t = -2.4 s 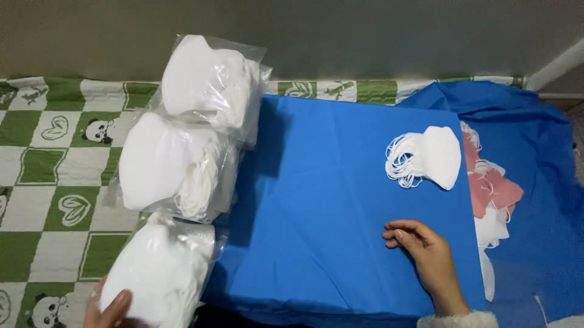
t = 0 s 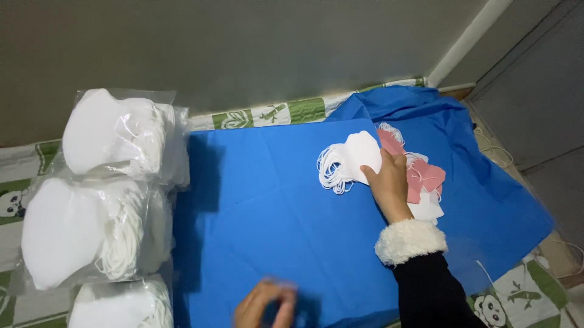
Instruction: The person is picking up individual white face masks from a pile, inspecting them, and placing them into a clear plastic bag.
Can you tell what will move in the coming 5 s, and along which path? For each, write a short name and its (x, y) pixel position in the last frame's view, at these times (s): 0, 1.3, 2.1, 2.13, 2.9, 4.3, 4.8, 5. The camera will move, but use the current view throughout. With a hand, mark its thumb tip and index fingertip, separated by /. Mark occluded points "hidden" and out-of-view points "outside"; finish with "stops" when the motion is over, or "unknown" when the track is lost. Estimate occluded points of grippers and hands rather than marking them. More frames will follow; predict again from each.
white face mask: (361, 156) (356, 152) (321, 172) (314, 171) (284, 171) (289, 163) hidden hidden
white face mask: hidden hidden (356, 149) (356, 149) (356, 149) (337, 161) (284, 166) (283, 170)
left hand: (312, 286)/(309, 274) (296, 176)/(297, 168) (287, 173)/(281, 152) (282, 172)/(283, 156) (249, 168)/(249, 165) (294, 173)/(278, 141) (245, 169)/(245, 164) (243, 172)/(242, 166)
right hand: (363, 165)/(382, 152) (362, 166)/(377, 153) (332, 186)/(337, 168) (328, 186)/(333, 164) (302, 182)/(298, 167) (349, 179)/(362, 142) (299, 178)/(297, 159) (296, 179)/(297, 162)

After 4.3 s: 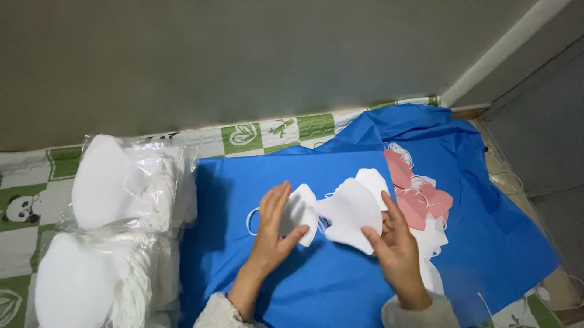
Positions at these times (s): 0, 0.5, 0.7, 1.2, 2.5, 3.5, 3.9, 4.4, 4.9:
white face mask: (352, 214) (297, 213) (295, 214) (296, 216) (299, 200) hidden hidden hidden hidden
white face mask: (373, 182) (373, 182) (373, 182) (373, 182) (335, 217) (295, 214) stops
white face mask: hidden hidden hidden hidden (367, 192) (367, 192) (367, 192) (369, 196) (354, 204)
left hand: (307, 227)/(292, 189) (256, 211)/(256, 204) (253, 212)/(253, 204) (252, 213)/(254, 203) (306, 237)/(299, 202) (258, 209)/(259, 203) (259, 213)/(260, 199) (261, 208)/(258, 197) (282, 213)/(271, 187)
right hand: (364, 233)/(380, 195) (311, 224)/(311, 205) (307, 223)/(310, 205) (309, 226)/(312, 208) (353, 230)/(359, 196) (309, 224)/(308, 205) (367, 207)/(371, 192) (376, 206)/(387, 191) (367, 216)/(370, 185)

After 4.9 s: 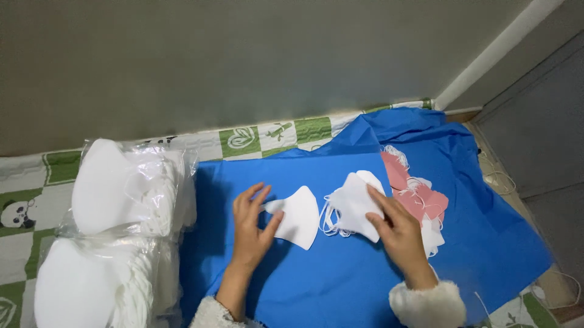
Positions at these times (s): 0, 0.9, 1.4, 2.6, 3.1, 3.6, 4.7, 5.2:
white face mask: (356, 206) (294, 216) (295, 216) (298, 217) hidden hidden hidden hidden
white face mask: hidden (368, 198) (368, 198) (360, 202) (301, 215) (294, 216) stops
white face mask: hidden hidden hidden hidden (366, 197) (366, 197) (365, 196) (358, 214)
left hand: (283, 214)/(272, 189) (257, 213)/(254, 203) (253, 223)/(259, 200) (279, 214)/(270, 190) (260, 209)/(260, 205) (261, 215)/(259, 202) (261, 211)/(258, 199) (279, 217)/(273, 192)
right hand: (367, 217)/(370, 187) (307, 226)/(310, 204) (309, 227)/(310, 204) (374, 211)/(378, 190) (319, 222)/(325, 195) (310, 222)/(310, 203) (369, 205)/(383, 189) (376, 216)/(377, 202)

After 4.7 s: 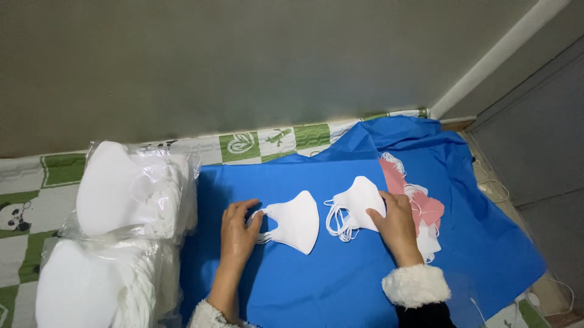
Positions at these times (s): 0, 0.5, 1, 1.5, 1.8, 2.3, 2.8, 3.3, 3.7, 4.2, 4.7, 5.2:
white face mask: (363, 201) (359, 219) (300, 223) (296, 220) (296, 220) (299, 218) (299, 218) (299, 218) hidden hidden hidden hidden
white face mask: hidden (362, 200) (362, 200) (362, 200) (362, 200) (362, 200) (362, 201) (326, 224) (292, 226) (289, 223) (293, 223) (296, 220)
left hand: (261, 216)/(258, 203) (280, 221)/(274, 196) (264, 213)/(264, 206) (260, 219)/(260, 205) (256, 219)/(258, 208) (266, 221)/(258, 205) (265, 221)/(258, 204) (300, 235)/(289, 195) (260, 211)/(258, 198) (256, 219)/(258, 205) (259, 221)/(258, 206) (266, 219)/(259, 201)
right hand: (367, 211)/(381, 194) (375, 221)/(376, 207) (320, 231)/(320, 208) (309, 228)/(308, 208) (316, 230)/(309, 208) (370, 208)/(386, 190) (373, 205)/(380, 195) (364, 221)/(365, 204) (321, 225)/(323, 200) (314, 223)/(320, 200) (316, 222)/(326, 202) (372, 212)/(387, 195)

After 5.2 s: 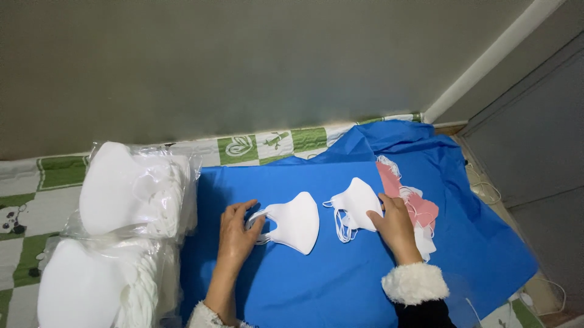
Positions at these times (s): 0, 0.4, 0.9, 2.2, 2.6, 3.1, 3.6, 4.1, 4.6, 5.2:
white face mask: (360, 202) (363, 202) (332, 224) (293, 222) (290, 221) (290, 221) (290, 221) (290, 221) (290, 221) hidden
white face mask: hidden hidden (361, 199) (361, 199) (361, 199) (368, 200) (374, 195) (371, 201) (310, 223) (290, 222)
left hand: (264, 221)/(256, 204) (263, 217)/(254, 200) (297, 236)/(296, 223) (260, 220)/(257, 210) (271, 220)/(256, 205) (273, 215)/(255, 202) (270, 211)/(261, 196) (272, 213)/(265, 196) (275, 223)/(278, 217) (257, 219)/(256, 210)
right hand: (367, 214)/(381, 197) (377, 206)/(380, 202) (361, 226)/(359, 212) (321, 227)/(318, 209) (363, 210)/(382, 191) (380, 203)/(386, 200) (398, 200)/(401, 195) (394, 211)/(395, 206) (340, 229)/(343, 206) (315, 229)/(312, 210)

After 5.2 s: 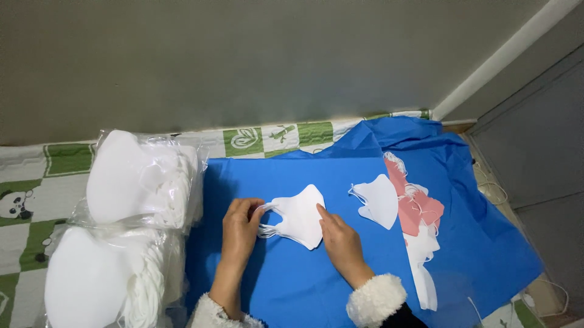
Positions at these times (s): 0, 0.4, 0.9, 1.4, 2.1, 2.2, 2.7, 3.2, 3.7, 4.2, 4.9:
white face mask: (379, 200) (379, 200) (378, 200) (376, 212) (341, 216) (327, 216) (301, 213) stops
left hand: (262, 212)/(262, 204) (262, 218)/(262, 205) (270, 212)/(259, 196) (286, 218)/(280, 192) (286, 217)/(289, 211) (281, 214)/(283, 206) (263, 208)/(262, 202) (263, 215)/(263, 204) (266, 217)/(264, 204) (270, 219)/(274, 213) (268, 226)/(271, 213)
right hand: (321, 225)/(319, 205) (323, 225)/(320, 207) (384, 205)/(398, 198) (400, 216)/(401, 210) (366, 215)/(367, 210) (354, 217)/(357, 207) (319, 214)/(312, 202) (320, 216)/(310, 205) (321, 217)/(310, 205) (294, 243)/(291, 223) (288, 253)/(281, 228)

